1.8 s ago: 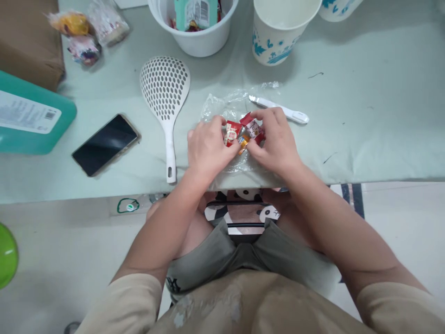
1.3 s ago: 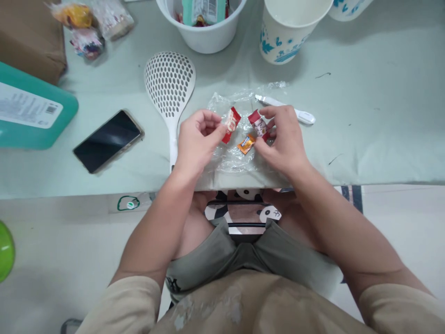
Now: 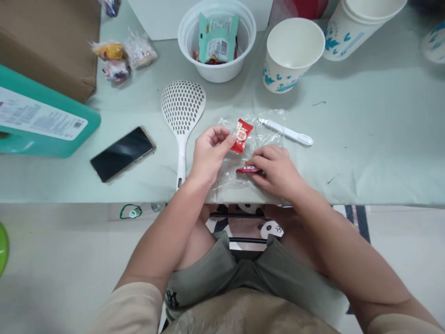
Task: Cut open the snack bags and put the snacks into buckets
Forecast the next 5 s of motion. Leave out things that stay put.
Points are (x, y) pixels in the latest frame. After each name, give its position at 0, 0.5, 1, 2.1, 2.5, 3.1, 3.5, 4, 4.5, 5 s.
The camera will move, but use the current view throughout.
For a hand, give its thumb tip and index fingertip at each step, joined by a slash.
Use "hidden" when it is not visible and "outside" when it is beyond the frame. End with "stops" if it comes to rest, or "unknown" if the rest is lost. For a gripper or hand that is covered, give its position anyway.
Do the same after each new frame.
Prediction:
bright red candy packet: (241, 136) (241, 136) (241, 135) (251, 139) (257, 138) (227, 56) stops
dark red snack packet: (249, 170) (257, 166) (279, 141) (263, 127) (267, 123) (207, 48) stops
small orange candy: (247, 161) (251, 160) (270, 159) hidden hidden hidden hidden hidden hidden hidden
clear plastic wrap sheet: (247, 157) (247, 157) (247, 157) (247, 157) (247, 157) (247, 157) (254, 170) (247, 165) (237, 129) (240, 136)
left hand: (236, 136)/(230, 135) (234, 138)/(227, 135) (236, 136)/(229, 135) (251, 141)/(241, 138) (237, 114)/(235, 123) (225, 112)/(222, 117) (249, 141)/(251, 126) (246, 154)/(249, 141) (218, 94)/(218, 112) (224, 103)/(217, 117)
right hand: (249, 171)/(248, 169) (255, 171)/(250, 168) (266, 148)/(271, 144) (260, 138)/(258, 130) (256, 127)/(256, 121) (256, 103)/(262, 81) (281, 153)/(288, 141) (271, 147)/(272, 134) (281, 136)/(261, 136) (271, 135)/(267, 136)

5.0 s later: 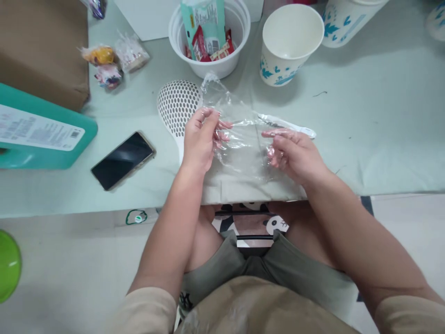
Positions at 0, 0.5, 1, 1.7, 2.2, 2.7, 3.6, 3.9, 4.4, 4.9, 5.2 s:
clear plastic wrap sheet: (241, 135) (257, 130) (273, 125) (256, 143) (252, 146) (255, 126) (250, 134) (253, 132) (254, 129) (262, 130) (260, 129)
left hand: (222, 101)/(215, 116) (235, 127)/(231, 113) (237, 140)/(234, 125) (226, 137)/(230, 125) (224, 135)/(228, 138) (231, 137)/(226, 115) (235, 139)/(223, 117) (232, 134)/(225, 125) (228, 130)/(228, 123) (227, 124)/(222, 123) (205, 100)/(224, 122)
right hand: (273, 130)/(268, 131) (299, 117)/(295, 106) (322, 105)/(323, 96) (290, 129)/(286, 114) (297, 138)/(283, 143) (282, 140)/(289, 111) (273, 142)/(284, 140) (278, 135)/(286, 129) (279, 132)/(283, 127) (300, 126)/(306, 127) (307, 128)/(307, 133)

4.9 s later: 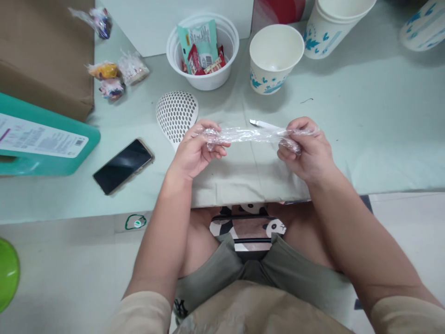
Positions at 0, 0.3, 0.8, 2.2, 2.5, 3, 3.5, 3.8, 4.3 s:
clear plastic wrap sheet: (252, 135) (250, 135) (245, 135) (241, 137) (235, 140) (244, 145) (257, 144) (243, 156) (268, 144)
left hand: (219, 131)/(215, 130) (197, 111)/(217, 129) (214, 137)/(213, 128) (221, 135)/(213, 125) (220, 133)/(211, 128) (220, 128)/(213, 125) (244, 155)/(237, 153) (230, 138)/(228, 132) (256, 146)/(242, 159)
right hand: (283, 131)/(290, 132) (290, 133)/(292, 138) (273, 140)/(275, 137) (267, 143)/(268, 136) (256, 156)/(256, 156) (266, 165)/(271, 180) (274, 130)/(276, 148) (259, 169)/(260, 184) (274, 148)/(253, 152)

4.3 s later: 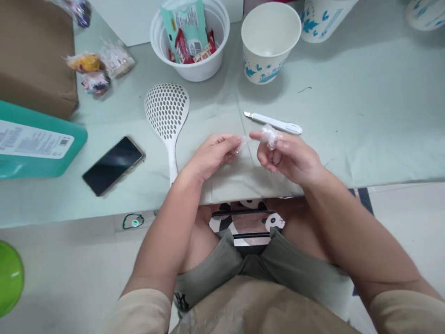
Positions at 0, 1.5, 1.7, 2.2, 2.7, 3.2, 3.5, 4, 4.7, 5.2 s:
clear plastic wrap sheet: (263, 138) (249, 139) (241, 141) (267, 131) (276, 30) hidden hidden hidden hidden hidden
plastic-wrapped pastry packet: (118, 60) (118, 60) (118, 60) (118, 60) (118, 60) (118, 60) (116, 65) (133, 84) (237, 133) (237, 122)
left hand: (250, 141)/(236, 154) (259, 145)/(251, 125) (253, 143)/(248, 122) (250, 124)/(245, 120) (215, 100)/(213, 105) (132, 104)/(134, 103) (112, 122)/(122, 106) (106, 122)/(106, 118) (227, 110)/(241, 113) (227, 102)/(241, 106)
right hand: (268, 142)/(247, 147) (255, 143)/(242, 127) (245, 152)/(231, 136) (260, 129)/(258, 130) (271, 37)/(276, 12) (153, 79)/(144, 83) (132, 84)/(100, 70) (131, 97)/(119, 74) (228, 152)/(229, 107) (281, 124)/(280, 125)

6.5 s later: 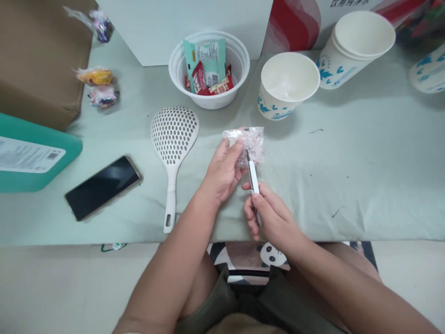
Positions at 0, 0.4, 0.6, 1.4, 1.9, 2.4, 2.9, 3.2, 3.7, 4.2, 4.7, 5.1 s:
plastic-wrapped pastry packet: (245, 146) (236, 142) (232, 140) (252, 153) (264, 163) (238, 144) (254, 167) (263, 170) (259, 173) (261, 170) (259, 173) (261, 179)
white utility knife: (254, 184) (246, 190) (244, 190) (302, 151) (321, 162) stops
left hand: (247, 136)/(245, 131) (235, 129)/(238, 130) (226, 124)/(234, 127) (242, 138)/(256, 137) (262, 147)/(269, 146) (220, 127)/(244, 131) (254, 160)/(262, 148) (270, 168)/(273, 147) (264, 165)/(270, 147) (266, 182)/(273, 148) (254, 184)/(272, 155) (259, 185)/(273, 160)
right hand: (248, 191)/(241, 191) (240, 197)/(234, 197) (239, 200)/(233, 200) (288, 169)/(292, 150) (280, 175)/(280, 176) (260, 200)/(259, 208) (263, 182)/(264, 173) (265, 180)/(267, 175) (269, 191)/(267, 192) (263, 180)/(269, 179) (300, 160)/(290, 164) (319, 147)/(317, 149)

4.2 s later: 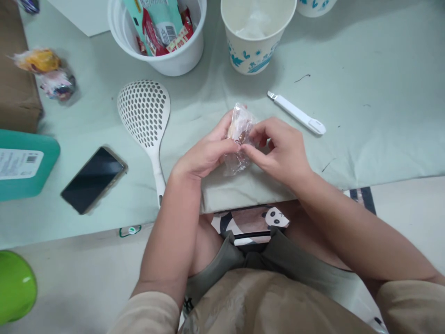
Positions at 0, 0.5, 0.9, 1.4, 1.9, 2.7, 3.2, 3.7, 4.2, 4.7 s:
plastic-wrapped pastry packet: (238, 135) (237, 139) (240, 146) (248, 133) (245, 131) (232, 114) (227, 114) (261, 119) (259, 124) (251, 134)
left hand: (243, 146)/(249, 108) (230, 151)/(249, 117) (232, 150)/(248, 122) (251, 151)/(246, 119) (243, 145)/(241, 118) (243, 125)/(227, 101) (241, 117)/(226, 102) (257, 152)/(245, 119) (204, 116)/(205, 124) (208, 123)/(206, 128)
right hand: (242, 146)/(248, 144) (276, 115)/(269, 123) (298, 95)/(297, 99) (257, 118)/(266, 134) (265, 113)/(275, 131) (250, 136)/(248, 116) (255, 133)/(253, 118) (252, 121)/(255, 119) (252, 128)/(259, 124) (248, 138)/(255, 134)

